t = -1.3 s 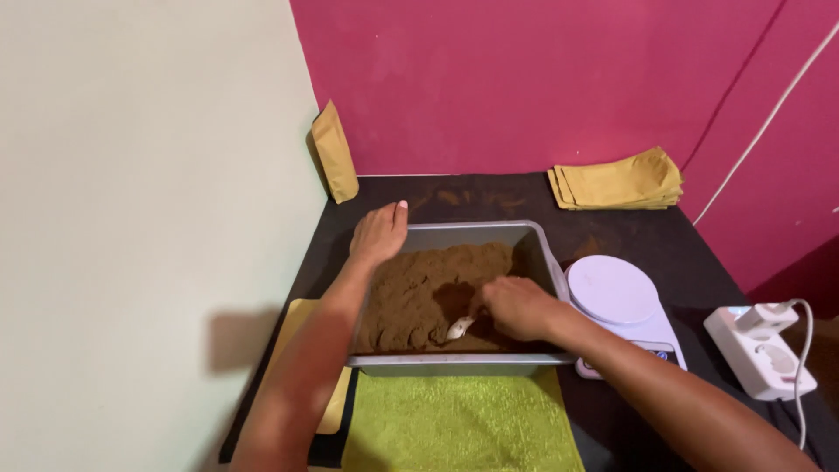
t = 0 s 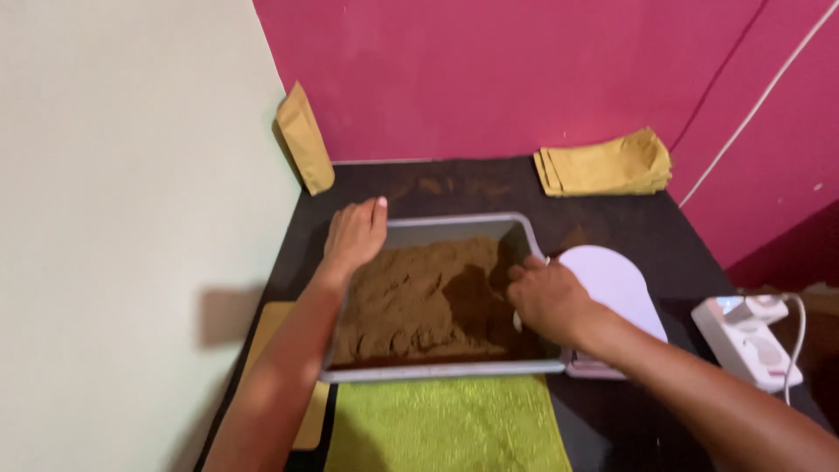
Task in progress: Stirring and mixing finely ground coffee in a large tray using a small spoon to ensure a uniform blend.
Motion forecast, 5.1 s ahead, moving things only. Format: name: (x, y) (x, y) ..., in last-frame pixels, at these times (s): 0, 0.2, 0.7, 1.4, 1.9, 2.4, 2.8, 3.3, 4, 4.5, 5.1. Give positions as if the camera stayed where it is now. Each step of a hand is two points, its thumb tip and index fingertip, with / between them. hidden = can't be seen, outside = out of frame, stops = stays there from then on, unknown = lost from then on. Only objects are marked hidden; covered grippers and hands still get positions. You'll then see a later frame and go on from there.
small white plastic spoon: (519, 315) (525, 312) (480, 327) (390, 317) (443, 319) (494, 307) (496, 304) (465, 244) (434, 248) (443, 259) (441, 267)
left hand: (383, 202)/(379, 219) (384, 201)/(379, 219) (372, 192)/(378, 208) (358, 187)/(371, 202) (364, 189)/(375, 206) (371, 191)/(378, 209) (384, 200)/(378, 227) (386, 203)/(376, 218) (394, 206)/(383, 230) stops
right hand: (521, 297)/(524, 303) (526, 281)/(528, 295) (477, 315)/(480, 314) (416, 300)/(422, 307) (460, 299)/(463, 301) (498, 278)/(507, 284) (486, 261)/(489, 267) (478, 225)/(482, 226) (452, 241)/(455, 242) (436, 268)/(444, 264) (433, 278)/(436, 278)

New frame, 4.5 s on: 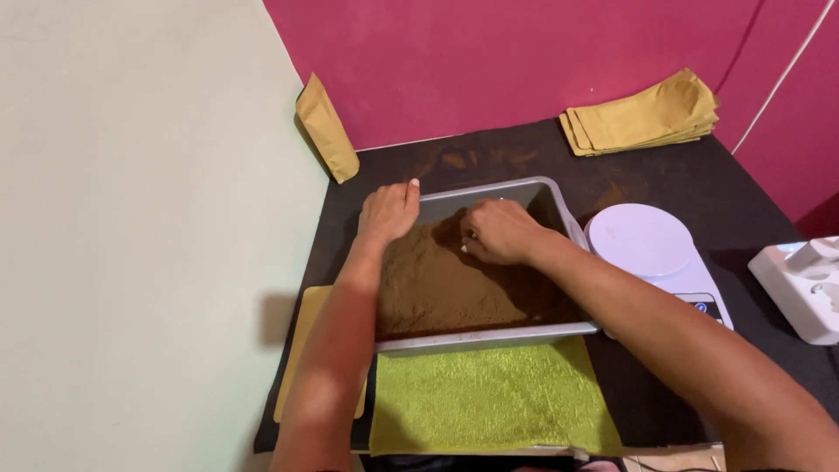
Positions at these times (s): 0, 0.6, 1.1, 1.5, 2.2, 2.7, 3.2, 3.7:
small white plastic spoon: (472, 235) (470, 242) (461, 257) (441, 257) (486, 241) (481, 240) (475, 273) (468, 251)
left hand: (413, 184)/(409, 211) (414, 183)/(410, 211) (412, 182)/(407, 210) (412, 182)/(409, 212) (412, 182)/(408, 211) (412, 183)/(408, 213) (389, 163)/(401, 182) (333, 292)/(328, 276)
right hand: (465, 244)/(474, 240) (462, 253)/(466, 253) (457, 269)/(461, 268) (451, 252)/(454, 247) (491, 222)/(501, 216) (495, 223)/(500, 219) (474, 265)/(476, 260) (467, 245)/(475, 234)

